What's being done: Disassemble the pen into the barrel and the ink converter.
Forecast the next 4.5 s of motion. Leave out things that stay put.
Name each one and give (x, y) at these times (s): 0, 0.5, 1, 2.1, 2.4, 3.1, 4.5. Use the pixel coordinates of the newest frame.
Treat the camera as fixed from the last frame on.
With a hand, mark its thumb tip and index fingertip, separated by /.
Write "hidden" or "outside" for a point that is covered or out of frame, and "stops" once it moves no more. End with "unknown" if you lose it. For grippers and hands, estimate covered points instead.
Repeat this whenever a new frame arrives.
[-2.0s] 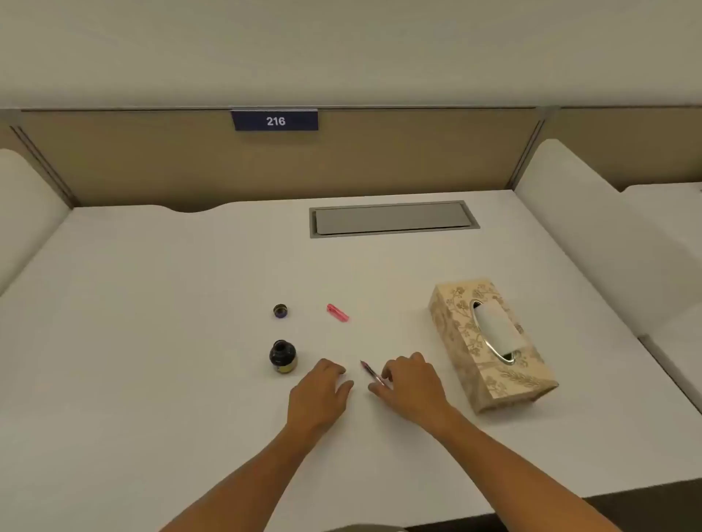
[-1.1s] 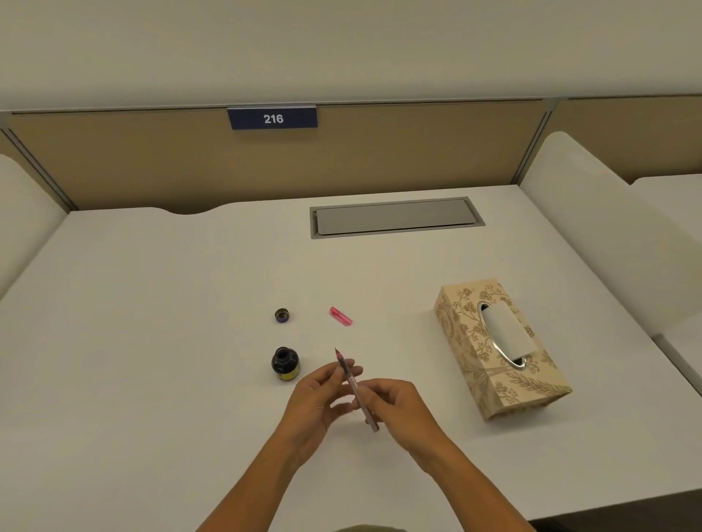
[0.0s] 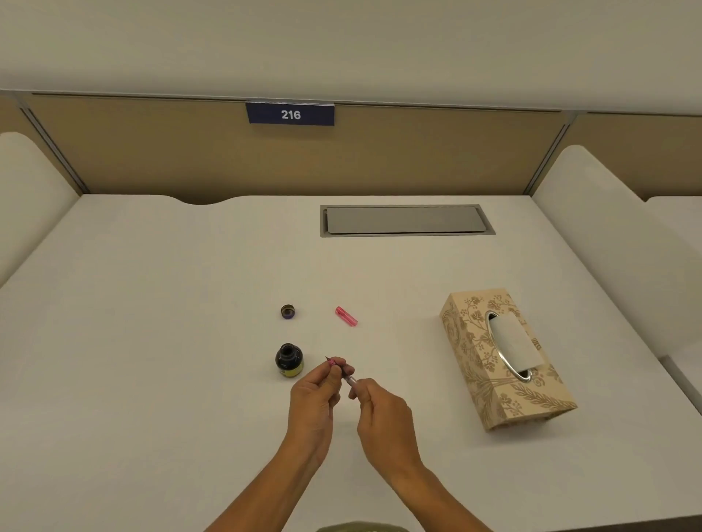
silver pen barrel: (353, 384) (360, 394) (363, 394) (358, 392) (360, 393) (355, 388) (382, 389)
left hand: (336, 368)/(347, 364) (332, 368)/(342, 363) (331, 366)/(338, 361) (327, 362)/(333, 357) (325, 362)/(331, 357) (327, 360)/(332, 356) (310, 359)/(316, 354)
right hand: (360, 386)/(349, 395) (374, 382)/(353, 422) (376, 380)/(348, 407) (366, 381)/(345, 405) (351, 393)/(358, 384) (355, 390)/(347, 396) (379, 388)/(382, 384)

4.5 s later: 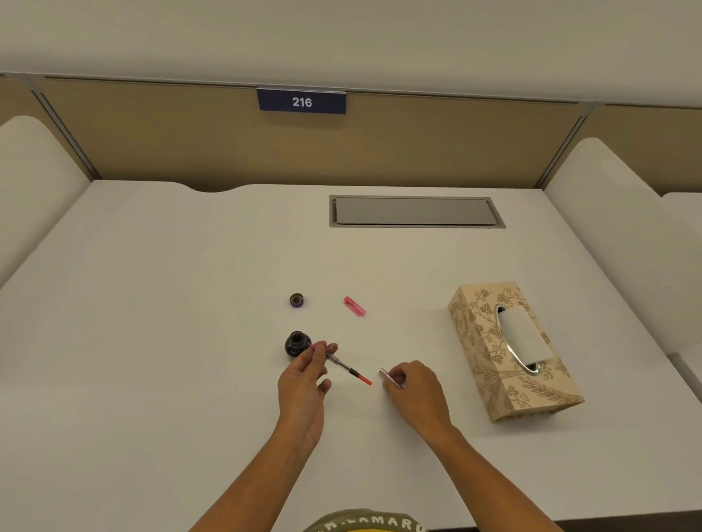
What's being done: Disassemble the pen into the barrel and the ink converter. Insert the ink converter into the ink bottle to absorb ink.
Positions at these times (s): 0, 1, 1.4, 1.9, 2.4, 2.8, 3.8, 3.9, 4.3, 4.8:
ink converter with nib and red end: (344, 366) (337, 392) (336, 387) (335, 368) (341, 355) (344, 349) (314, 303) (312, 302) (299, 309) (296, 315)
left hand: (320, 346)/(326, 342) (313, 374)/(323, 372) (311, 365)/(324, 365) (311, 348)/(322, 345) (323, 345)/(324, 338) (303, 345)/(304, 338) (309, 318)/(318, 310) (308, 316)/(318, 308) (298, 320)/(303, 313) (296, 324)/(303, 319)
right hand: (387, 377)/(390, 374) (389, 375)/(395, 376) (385, 376)/(395, 362) (374, 355)/(376, 351) (353, 360)/(348, 357) (354, 345)/(351, 343) (316, 274)/(315, 276) (313, 275)/(312, 278) (297, 287)/(297, 290) (293, 296)/(290, 298)

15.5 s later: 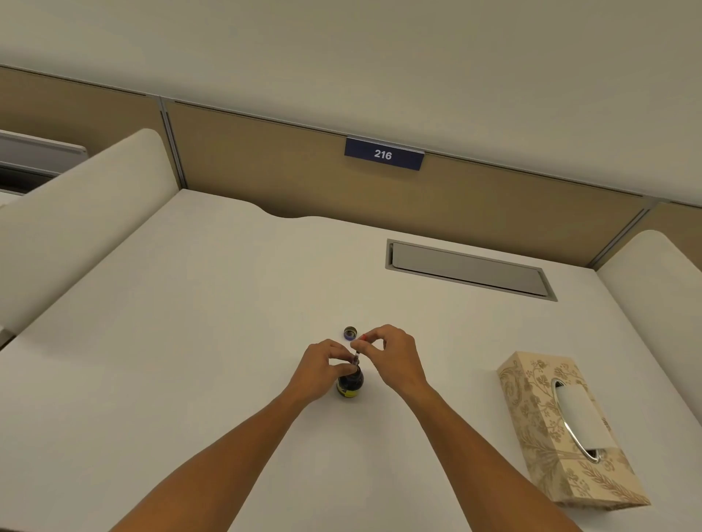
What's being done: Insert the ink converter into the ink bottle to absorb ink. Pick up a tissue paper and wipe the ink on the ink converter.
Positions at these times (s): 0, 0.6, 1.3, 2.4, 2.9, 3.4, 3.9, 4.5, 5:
ink converter with nib and red end: (356, 356) (359, 351) (359, 336) (355, 330) (374, 327) (379, 331) (384, 333) (388, 337) (392, 343)
white tissue sheet: (585, 417) (585, 417) (585, 417) (577, 403) (489, 362) (424, 396) (419, 389) (429, 381) (428, 377)
left hand: (352, 366)/(356, 361) (354, 364)/(358, 359) (361, 344)/(361, 339) (362, 336)/(361, 334) (384, 334)/(388, 334) (391, 337)/(396, 338) (396, 339)/(399, 339) (400, 343)/(402, 342) (403, 349)/(405, 349)
right hand: (353, 340)/(358, 342) (396, 328)/(399, 314) (515, 334)/(514, 323) (579, 411)/(590, 406) (514, 365)/(514, 360) (446, 399)/(432, 381) (428, 398)/(431, 378) (436, 382)/(424, 382) (431, 389)/(433, 368)

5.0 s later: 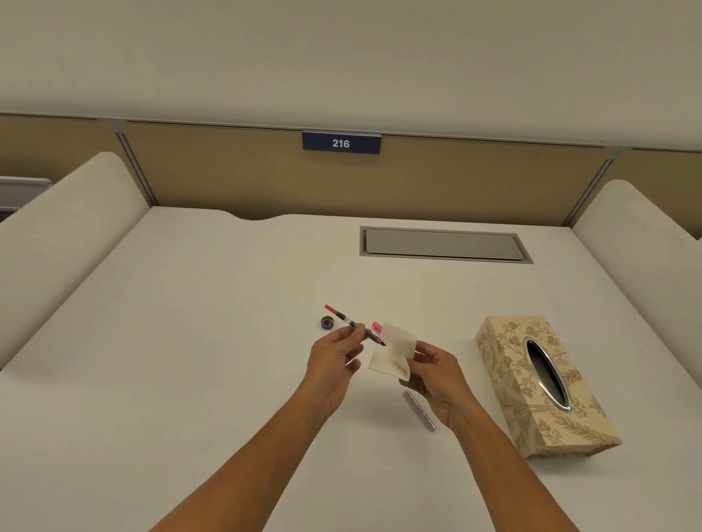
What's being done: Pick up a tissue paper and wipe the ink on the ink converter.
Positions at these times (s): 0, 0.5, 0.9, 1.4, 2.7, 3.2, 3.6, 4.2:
ink converter with nib and red end: (354, 325) (352, 321) (358, 324) (362, 331) (354, 340) (354, 342) (351, 343) (355, 337)
left hand: (365, 329)/(368, 328) (363, 325)/(365, 326) (366, 326)/(368, 326) (370, 332)/(372, 331) (364, 342)/(368, 336) (361, 346)/(368, 340) (357, 346)/(363, 339) (363, 343)/(369, 335)
right hand: (400, 363)/(399, 343) (405, 346)/(393, 356) (394, 363)/(394, 350) (401, 362)/(395, 348) (404, 354)/(396, 342) (405, 355)/(397, 343) (404, 357)/(396, 344) (399, 360)/(392, 348)

